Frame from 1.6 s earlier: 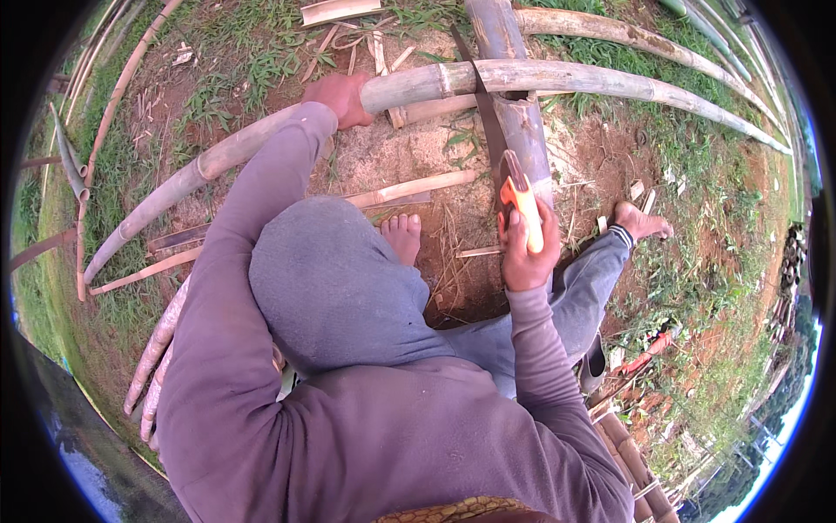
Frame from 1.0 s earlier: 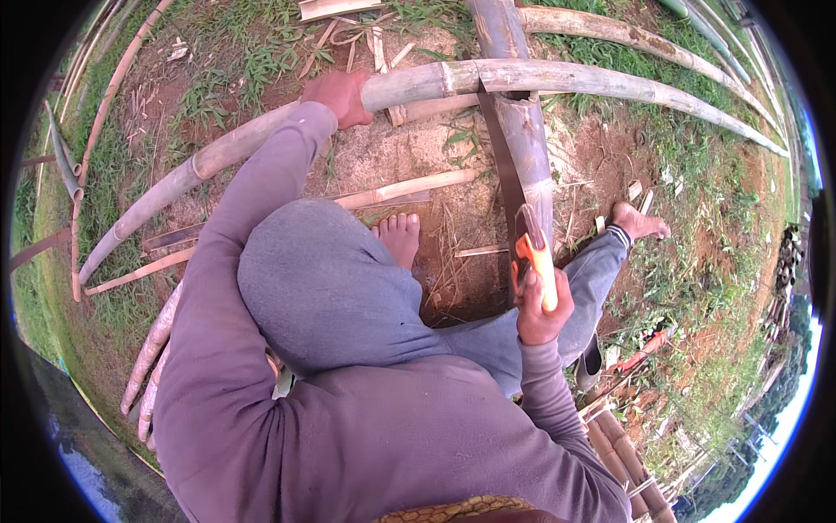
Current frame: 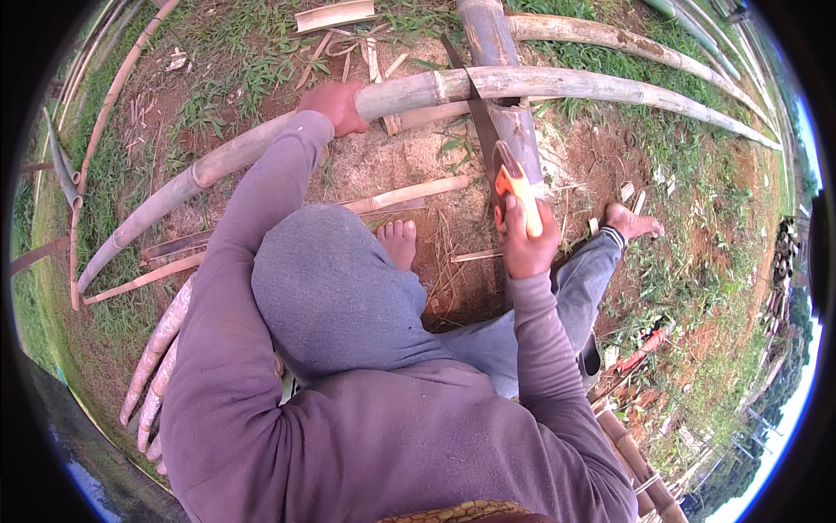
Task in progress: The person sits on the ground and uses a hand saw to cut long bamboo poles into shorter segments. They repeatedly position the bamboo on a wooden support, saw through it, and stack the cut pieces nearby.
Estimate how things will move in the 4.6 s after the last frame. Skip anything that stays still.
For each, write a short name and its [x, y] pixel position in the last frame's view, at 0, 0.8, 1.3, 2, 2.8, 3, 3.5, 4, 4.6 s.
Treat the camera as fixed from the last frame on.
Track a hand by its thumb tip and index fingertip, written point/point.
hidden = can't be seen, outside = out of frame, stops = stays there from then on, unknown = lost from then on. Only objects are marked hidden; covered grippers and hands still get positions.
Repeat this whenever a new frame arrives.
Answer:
hand saw with orange handle: [499, 157] [498, 147] [501, 168] [518, 217] [510, 194] [517, 205] [516, 220] [519, 248] [508, 209]
pale bamboo segment: [243, 148] [257, 144] [252, 143] [254, 152] [252, 164] [216, 190] [257, 180] [249, 175] [234, 187]
long bamboo pole: [634, 92] [630, 98] [624, 95] [636, 96] [630, 105] [628, 106] [627, 109] [618, 101] [626, 105]
left hand: [362, 126]/[363, 91] [365, 128]/[364, 96] [364, 131]/[364, 96] [359, 128]/[356, 93] [362, 151]/[365, 111] [361, 158]/[373, 120] [382, 155]/[377, 114] [375, 145]/[375, 108] [379, 149]/[383, 116]
right hand: [510, 203]/[513, 203] [510, 181]/[509, 190] [507, 207]/[510, 208] [524, 274]/[526, 272] [519, 255]/[522, 248] [522, 271]/[529, 262] [518, 279]/[525, 273] [517, 297]/[524, 294] [505, 259]/[516, 257]

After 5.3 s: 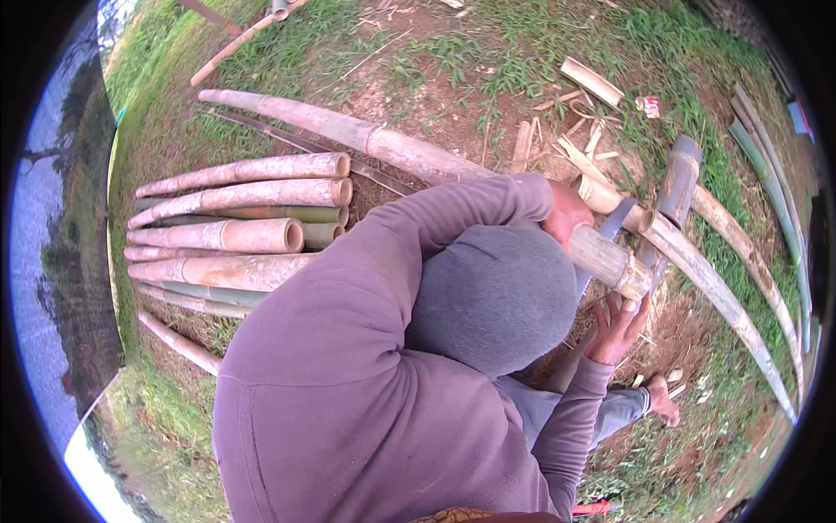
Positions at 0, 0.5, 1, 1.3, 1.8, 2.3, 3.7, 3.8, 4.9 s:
pale bamboo segment: [425, 160] [389, 149] [347, 151] [214, 193] [221, 220] [310, 219] stops
long bamboo pole: [731, 311] [731, 311] [731, 311] [731, 311] [731, 311] [731, 311] [614, 176] [607, 178] [579, 154]
left hand: [555, 261]/[575, 236] [354, 117]/[365, 120] [326, 123]/[335, 128] [193, 169]/[203, 185] [287, 186]/[267, 181] [368, 205]/[368, 169] [238, 33]/[219, 17] [257, 24]/[239, 6] [426, 101]/[451, 71]
right hand: [630, 303]/[640, 294] [684, 271]/[664, 252] [670, 202]/[645, 191] [464, 121]/[476, 128] [562, 184]/[568, 147] [573, 363]/[582, 361] [563, 358]/[564, 358] [563, 359]/[564, 360] [572, 363]/[571, 369]

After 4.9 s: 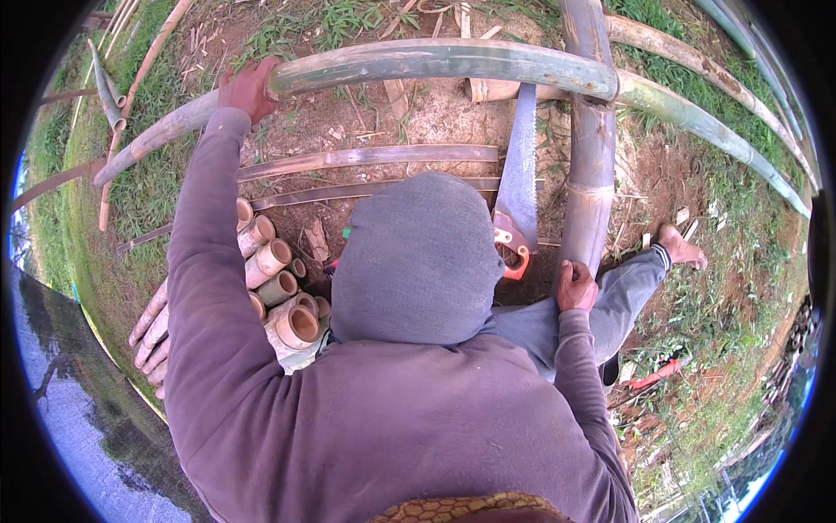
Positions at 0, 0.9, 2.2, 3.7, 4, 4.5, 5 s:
hand saw with orange handle: [517, 196] [517, 196] [517, 196] [517, 196] [517, 196] [526, 204] [601, 248]
long bamboo pole: [451, 58] [533, 67] stops
long thin bamboo strip: [320, 194] [328, 167] [315, 163] [311, 96] [337, 87] [367, 84] [383, 69]
left hand: [275, 104]/[278, 60] [370, 173]/[361, 154] [439, 169]/[421, 155] [351, 99]/[342, 75] [404, 91]/[408, 64] [395, 84]/[403, 61] [386, 78]/[397, 57]
right hand: [565, 262]/[569, 266] [515, 259]/[533, 246] [513, 165]/[523, 138] [518, 81]/[522, 55] [511, 81]/[515, 58] [482, 268]/[499, 256] [569, 320]/[582, 308]

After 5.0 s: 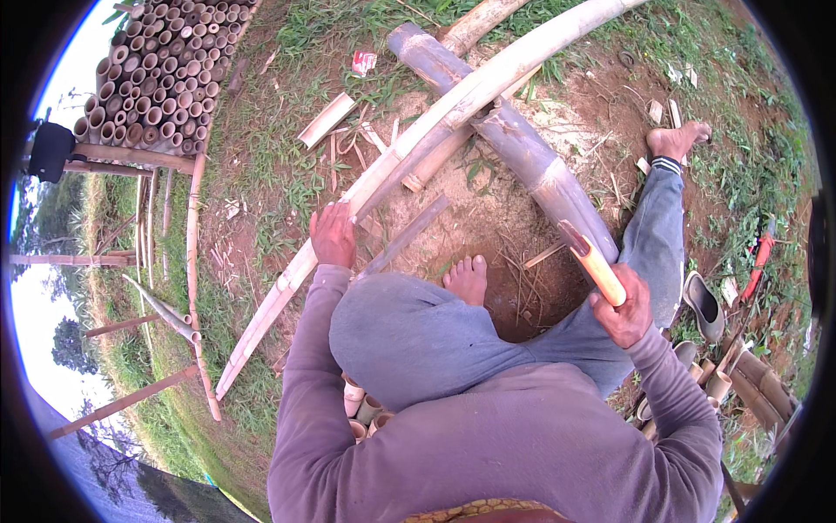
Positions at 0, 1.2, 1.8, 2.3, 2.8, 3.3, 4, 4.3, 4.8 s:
hand saw with orange handle: [559, 225] [553, 97] [544, 94] [517, 81] [442, 104] [377, 156] [355, 160] stops
long bamboo pole: [438, 120] [438, 120] [438, 120] [438, 120] [425, 142] [399, 163] [400, 161] [396, 172] [406, 156]
long thin bamboo strip: [342, 216] [357, 200] [357, 203] [393, 258] [344, 274] stops
left hand: [350, 220]/[345, 201] [345, 223]/[341, 205] [348, 223]/[343, 204] [396, 258]/[380, 236] [386, 212]/[365, 179] [372, 212]/[349, 183] [396, 197]/[371, 164] [442, 141]/[426, 124] [407, 181]/[383, 150]
right hand: [595, 302]/[601, 282] [572, 156]/[573, 157] [563, 142]/[564, 142] [546, 125]/[550, 127] [538, 141]/[547, 141] [502, 162]/[511, 157] [497, 140]/[506, 149] [501, 141]/[508, 146] [508, 158]/[513, 138]

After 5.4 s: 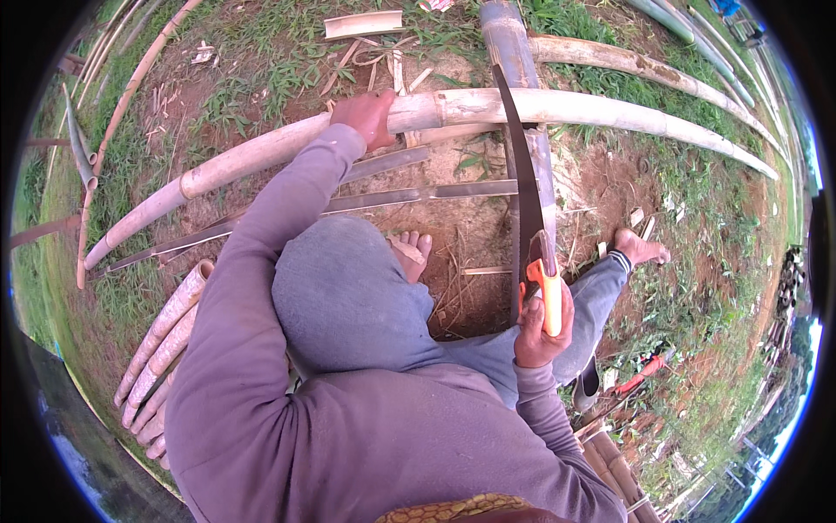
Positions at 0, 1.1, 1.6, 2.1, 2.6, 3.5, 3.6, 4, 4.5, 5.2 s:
hand saw with orange handle: [533, 222] [536, 240] [530, 232] [528, 220] [528, 185] [516, 102] [514, 107] [513, 105] [527, 135] [542, 198]
long bamboo pole: [418, 111] [421, 111] [418, 112] [419, 114] [423, 112] [430, 112] [423, 112] [416, 104] [423, 127] [433, 139]
left hand: [388, 138]/[384, 105] [388, 139]/[385, 106] [386, 137]/[380, 108] [387, 137]/[382, 106] [388, 132]/[385, 99] [393, 136]/[391, 102] [389, 137]/[387, 102] [390, 141]/[386, 108] [390, 160]/[389, 122] [388, 155]/[388, 120]
right hand: [535, 282]/[553, 261] [535, 302]/[555, 281] [530, 299]/[547, 279] [534, 286]/[553, 265] [536, 239]/[554, 221] [530, 148]/[537, 153] [526, 148]/[532, 151] [534, 155]/[538, 148] [541, 186]/[545, 182] [561, 262]/[565, 257]

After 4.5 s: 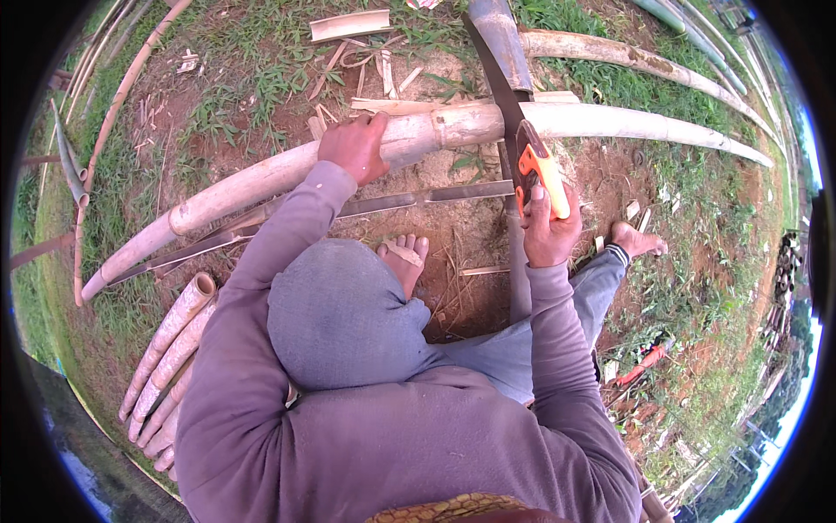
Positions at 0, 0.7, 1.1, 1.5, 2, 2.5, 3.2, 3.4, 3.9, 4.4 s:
hand saw with orange handle: [520, 133] [538, 198] [545, 241] [522, 144] [516, 123] [515, 115] [531, 210] [532, 223] [534, 251] [537, 255]
right hand: [536, 186]/[540, 181] [559, 262]/[563, 256] [560, 308]/[565, 299] [539, 202]/[545, 200] [532, 168]/[538, 168] [531, 153]/[536, 157] [546, 268]/[548, 266] [546, 283]/[549, 280] [545, 307]/[548, 303] [547, 319]/[550, 317]

